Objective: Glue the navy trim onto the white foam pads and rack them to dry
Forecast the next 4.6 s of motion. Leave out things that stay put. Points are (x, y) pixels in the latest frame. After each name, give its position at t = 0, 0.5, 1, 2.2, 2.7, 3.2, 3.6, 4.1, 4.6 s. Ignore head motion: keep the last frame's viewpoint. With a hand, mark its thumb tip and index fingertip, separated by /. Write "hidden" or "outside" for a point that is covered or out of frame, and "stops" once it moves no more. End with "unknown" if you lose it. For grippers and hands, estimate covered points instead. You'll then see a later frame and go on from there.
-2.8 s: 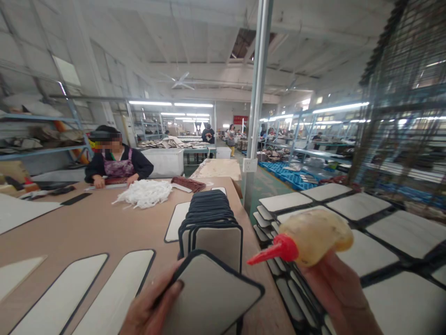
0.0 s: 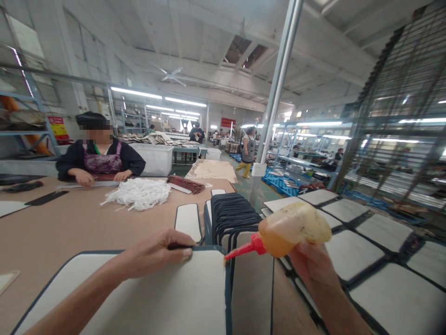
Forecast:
glue squeeze bottle with red nozzle: (291, 231) (284, 236) (284, 242) (287, 251) (291, 246) (281, 236) (271, 235) (264, 241) (263, 248)
white foam pad with navy trim: (136, 303) (136, 307) (136, 309) (146, 301) (164, 280) (178, 274) (173, 276) (173, 276) (170, 280)
left hand: (196, 253)/(195, 268) (190, 252)/(184, 266) (189, 249)/(189, 261) (180, 237)/(183, 243) (177, 229)/(179, 229) (177, 230)/(179, 235) (175, 228)/(175, 234) (173, 228)/(172, 234) (169, 230)/(171, 233)
right hand: (298, 236)/(296, 215) (292, 242)/(290, 218) (289, 250)/(291, 220) (286, 256)/(285, 239) (291, 252)/(298, 235) (284, 243)/(292, 224) (275, 240)/(279, 222) (268, 248)/(270, 226) (266, 257)/(262, 236)

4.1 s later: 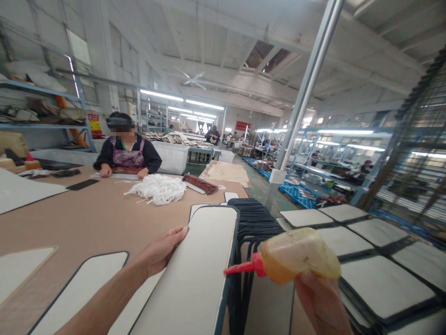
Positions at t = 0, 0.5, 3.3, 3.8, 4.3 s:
glue squeeze bottle with red nozzle: (294, 257) (292, 264) (299, 292) (275, 277) (275, 239)
white foam pad with navy trim: (194, 277) (189, 280) (180, 263) (179, 236) (174, 259)
left hand: (195, 228)/(193, 234) (190, 229)/(191, 232) (167, 215)/(171, 215) (149, 222)/(155, 212) (141, 223)/(149, 216)
right hand: (300, 265)/(301, 241) (298, 275)/(291, 250) (296, 300)/(301, 273) (286, 274)/(293, 256) (280, 248)/(281, 216)

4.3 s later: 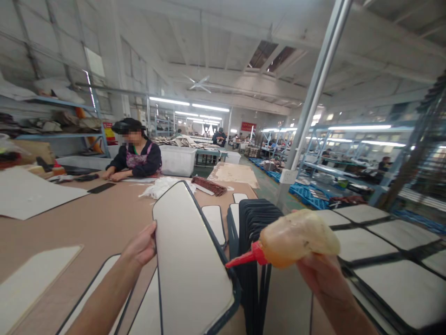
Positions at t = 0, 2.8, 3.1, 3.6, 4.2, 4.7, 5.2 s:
glue squeeze bottle with red nozzle: (295, 239) hidden (299, 211) (304, 219) (306, 233) (309, 240) (307, 240)
white foam pad with navy trim: (190, 259) (183, 249) (180, 269) (175, 276) (173, 279) (170, 281) (167, 283)
left hand: (159, 224)/(166, 217) (192, 226)/(196, 210) (186, 255)/(195, 233) (177, 257)/(187, 233) (183, 250)/(199, 233) (185, 248)/(204, 231) (185, 246)/(203, 230)

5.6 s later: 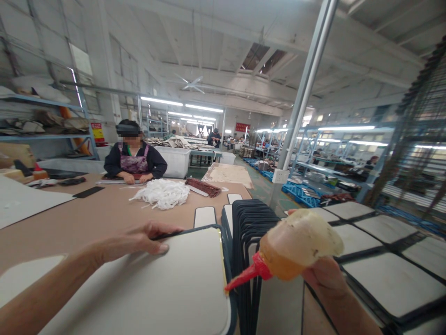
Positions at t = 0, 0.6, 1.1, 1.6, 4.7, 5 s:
glue squeeze bottle with red nozzle: (295, 245) (302, 248) (306, 247) (297, 249) (265, 227) (252, 217)
white foam pad with navy trim: (151, 288) (154, 279) (182, 264) (189, 264) (189, 251) (196, 247)
left hand: (174, 247)/(189, 231) (169, 238)/(181, 222) (184, 234)/(190, 223) (187, 235)/(189, 223) (188, 212)/(184, 203) (192, 218)/(191, 207)
right hand: (296, 249)/(290, 217) (301, 256)/(298, 221) (304, 254)/(324, 229) (297, 258)/(313, 229) (269, 237)/(277, 218) (251, 220)/(267, 200)

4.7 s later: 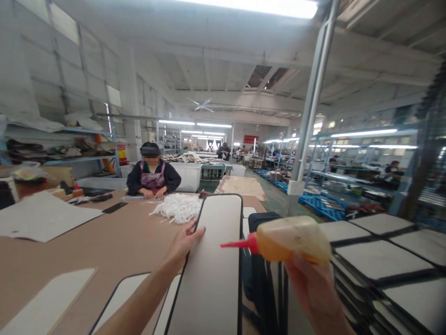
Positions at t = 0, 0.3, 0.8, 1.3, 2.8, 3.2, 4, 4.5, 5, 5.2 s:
glue squeeze bottle with red nozzle: (289, 241) (273, 231) (280, 253) (269, 233) hidden hidden hidden hidden hidden hidden
left hand: (210, 225)/(204, 217) (214, 232)/(211, 221) (211, 240)/(207, 221) (208, 241)/(203, 222) unknown
right hand: (294, 251)/(299, 232) (273, 233)/(286, 214) (283, 262)/(293, 237) (267, 254)/(283, 226) unknown

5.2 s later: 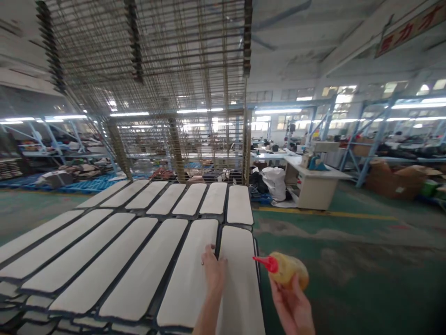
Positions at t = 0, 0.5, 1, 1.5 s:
glue squeeze bottle with red nozzle: (286, 271) (277, 266) (291, 273) (282, 267)
white foam pad with navy trim: (239, 282) (244, 277) stops
left hand: (222, 258)/(217, 247) (221, 263)/(222, 251) (222, 265)/(226, 255) (220, 268)/(224, 256)
right hand: (295, 271)/(287, 264) (284, 267)/(277, 259) (299, 273)/(291, 267) (292, 268)/(285, 261)

